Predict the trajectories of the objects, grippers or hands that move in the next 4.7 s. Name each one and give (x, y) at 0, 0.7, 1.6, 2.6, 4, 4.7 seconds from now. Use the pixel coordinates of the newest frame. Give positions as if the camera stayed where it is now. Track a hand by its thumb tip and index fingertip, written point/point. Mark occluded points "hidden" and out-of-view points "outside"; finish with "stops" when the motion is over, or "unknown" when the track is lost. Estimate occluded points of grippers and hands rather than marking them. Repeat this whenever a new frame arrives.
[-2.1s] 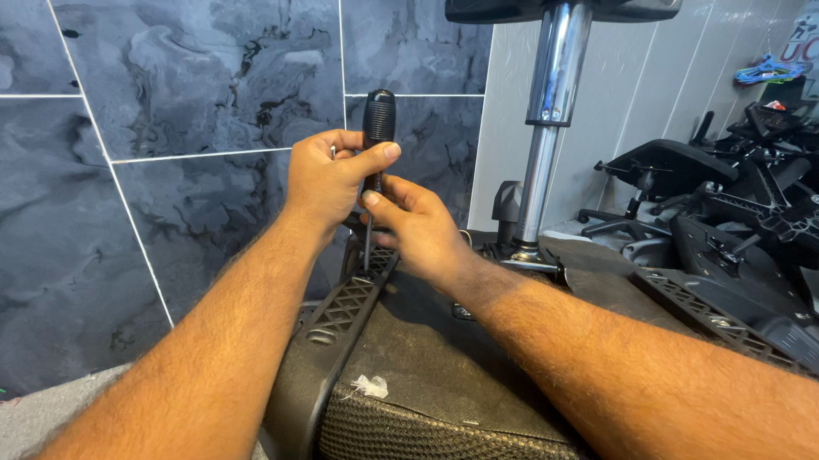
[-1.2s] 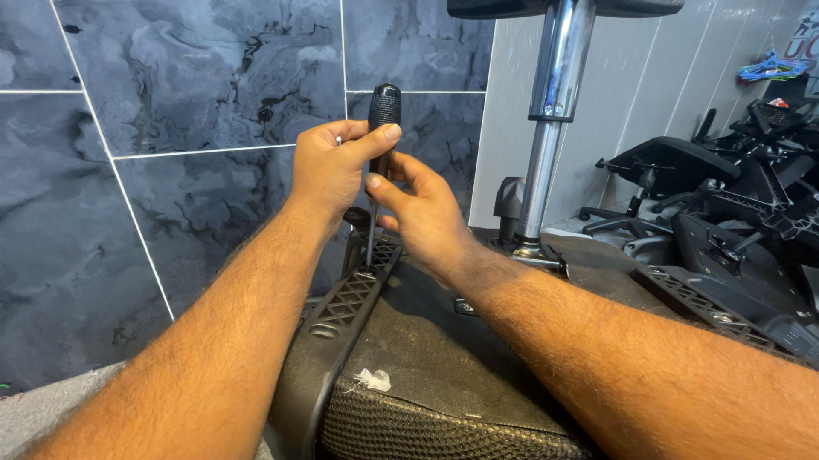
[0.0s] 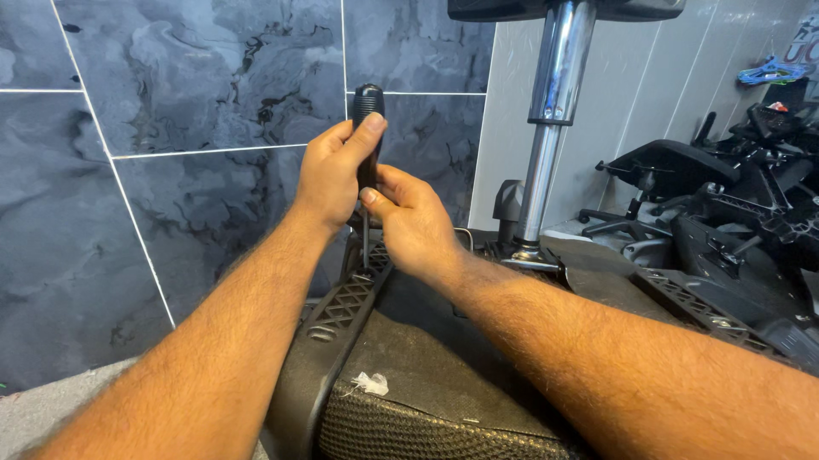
left hand: (379, 113)/(377, 145) (396, 127)/(377, 145) (367, 118)/(389, 126) (372, 127)/(383, 147) (366, 119)/(389, 127) (393, 132)/(369, 134)
right hand: (364, 192)/(351, 173) (365, 195)/(362, 184) (366, 192)/(363, 185) (373, 189)/(354, 180) (366, 192)/(350, 187) (359, 200)/(371, 193)

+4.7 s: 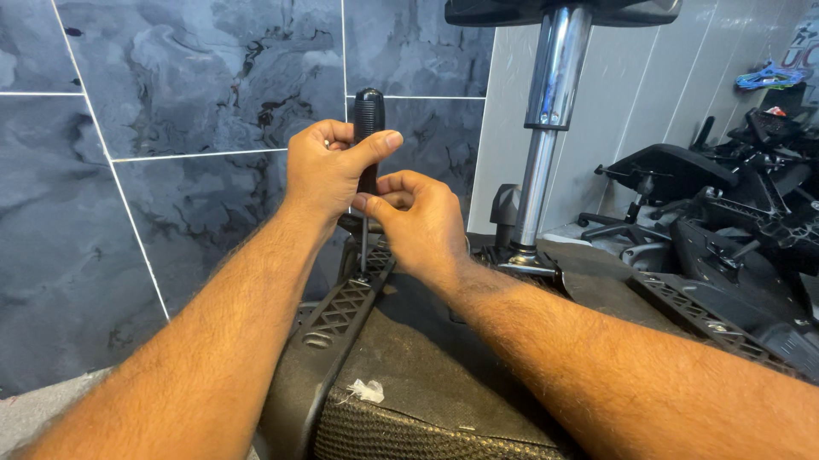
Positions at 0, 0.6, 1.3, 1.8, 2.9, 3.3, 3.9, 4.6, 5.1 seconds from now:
small metal hex key: (326, 144) hidden hidden hidden hidden hidden (335, 181) (370, 186) (394, 189)
left hand: (393, 135)/(370, 137) (376, 132)/(389, 148) (385, 121)/(393, 142) (406, 135)/(364, 143) (404, 140)/(363, 147) (344, 74)/(366, 65) (326, 140)/(369, 158) (373, 166)/(403, 178) (361, 158)/(383, 163)
right hand: (359, 202)/(371, 196) (378, 196)/(365, 197) (361, 193)/(349, 188) (351, 207)/(367, 192) (358, 213)/(366, 206) (365, 210)/(360, 202) (361, 204)/(361, 190) (373, 203)/(382, 194) (395, 199)/(380, 194)

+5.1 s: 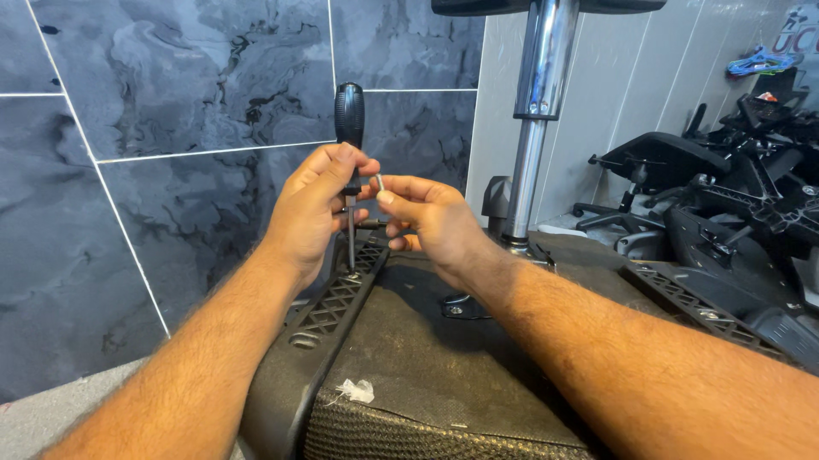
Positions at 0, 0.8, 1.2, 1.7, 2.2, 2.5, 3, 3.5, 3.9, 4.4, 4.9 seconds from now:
black-handled screwdriver: (351, 171) (345, 165) (354, 166) (356, 164) (352, 161) (355, 168) (361, 160) (359, 159) (357, 157) (353, 154) (355, 161)
small metal hex key: (380, 184) (402, 207) (387, 201) (386, 194) (390, 198) (385, 202) (392, 201) (392, 215) (388, 216) stops
left hand: (344, 152)/(368, 157) (353, 167)/(351, 153) (367, 175)/(353, 163) (356, 157)/(375, 160) (373, 171)/(356, 163) (355, 155)/(374, 148) (358, 169)/(363, 133) (358, 167)/(361, 133) (358, 167)/(370, 142) (354, 165)/(365, 141) (361, 171)/(356, 143)
right hand: (381, 194)/(366, 189) (397, 198)/(390, 209) (348, 228)/(356, 213) (341, 217)/(382, 208) (352, 230)/(382, 211) (340, 237)/(382, 222) (347, 236)/(388, 221) (346, 243)/(387, 228) (346, 253)/(385, 234) (344, 250)/(384, 233) (338, 250)/(383, 236)

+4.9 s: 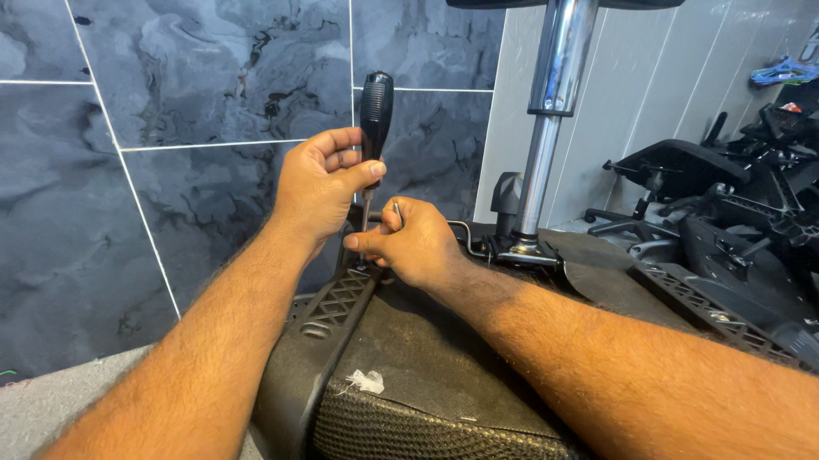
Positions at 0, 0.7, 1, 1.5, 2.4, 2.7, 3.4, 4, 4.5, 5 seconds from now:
black-handled screwdriver: (371, 156) (374, 156) (376, 157) (379, 156) (363, 154) (344, 157) (374, 154) (383, 158) (355, 156) (377, 157)
left hand: (377, 166)/(373, 138) (376, 152)/(389, 150) (394, 167)/(375, 157) (378, 153)/(384, 141) (370, 162)/(378, 150) (384, 169)/(339, 167) (382, 163)/(368, 141) (379, 159)/(392, 138) (395, 170)/(350, 168) (380, 165)/(386, 143)
right hand: (351, 244)/(396, 232) (355, 249)/(390, 233) (355, 247)/(395, 233) (358, 238)/(392, 227) (357, 240)/(388, 228) (351, 240)/(389, 225) (350, 233)/(379, 226) (359, 238)/(387, 230) (356, 238)/(387, 228) (357, 245)/(378, 234)

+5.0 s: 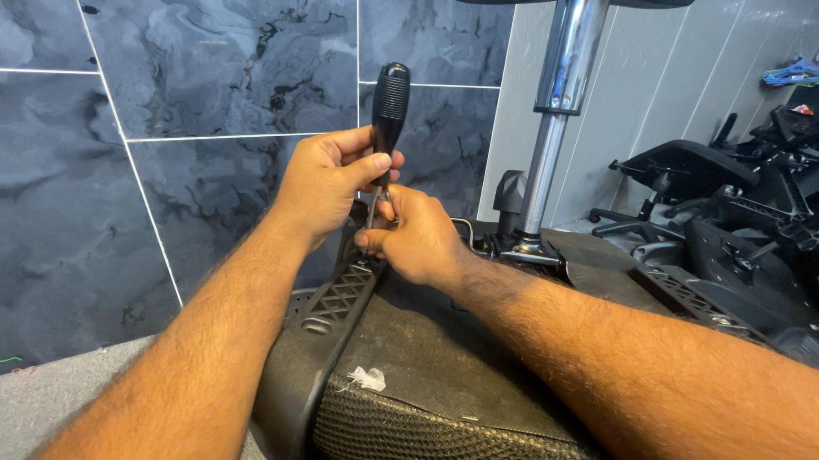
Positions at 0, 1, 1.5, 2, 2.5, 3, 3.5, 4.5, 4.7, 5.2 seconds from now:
black-handled screwdriver: (383, 151) (355, 150) (377, 147) (358, 150) (369, 149) (374, 154) (376, 151) (370, 151) (373, 148) (383, 153)
small metal hex key: (390, 203) (378, 209) (386, 206) (400, 208) (396, 204) (404, 204) (391, 206) (396, 204) (408, 191) (407, 196)
left hand: (385, 159)/(392, 136) (382, 157)/(361, 151) (375, 158)/(385, 134) (396, 169)/(366, 165) (372, 145)/(386, 141) (400, 177)/(377, 154) (383, 147)/(392, 144) (392, 156)/(366, 147) (404, 158)/(367, 149) (395, 109)/(391, 62)
right hand: (360, 239)/(382, 229) (356, 235)/(369, 228) (358, 238)/(359, 218) (358, 245)/(395, 224) (361, 241)/(370, 210) (358, 237)/(398, 216) (361, 237)/(371, 225) (352, 231)/(391, 221) (368, 216)/(398, 205) (363, 216)/(398, 205)

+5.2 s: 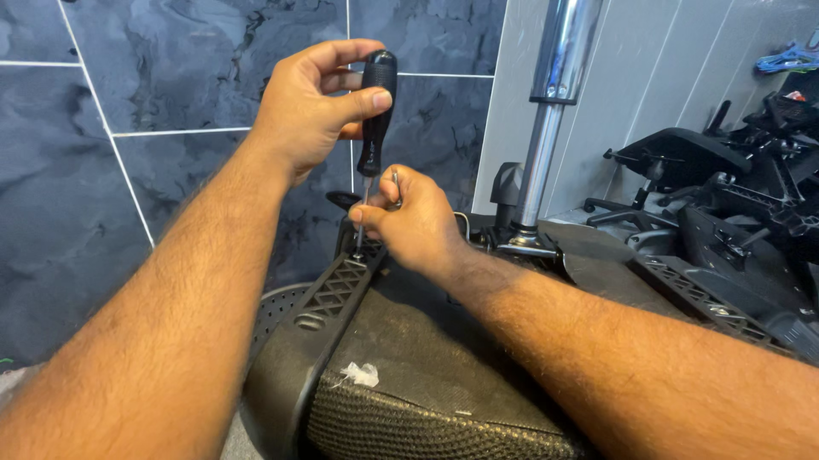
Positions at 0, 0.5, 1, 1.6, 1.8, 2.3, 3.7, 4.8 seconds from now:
black-handled screwdriver: (372, 143) (360, 144) (363, 141) (364, 143) (359, 137) (362, 142) (355, 141) (363, 141)
small metal hex key: (398, 188) (397, 176) (412, 139) (409, 141) (401, 143) (402, 145) (395, 147) (393, 146)
left hand: (384, 98)/(379, 50) (387, 103)/(364, 80) (379, 79)/(390, 82) (387, 114)/(357, 94) (394, 103)/(374, 84) (379, 101)/(362, 69) (387, 83)/(373, 54) (360, 80)/(363, 44)
right hand: (353, 209)/(389, 196) (340, 194)/(387, 185) (356, 149)/(398, 149) (344, 161)/(396, 153) (349, 155)/(377, 151) (350, 159)/(387, 158) (353, 161)/(381, 156) (352, 156)/(359, 152)

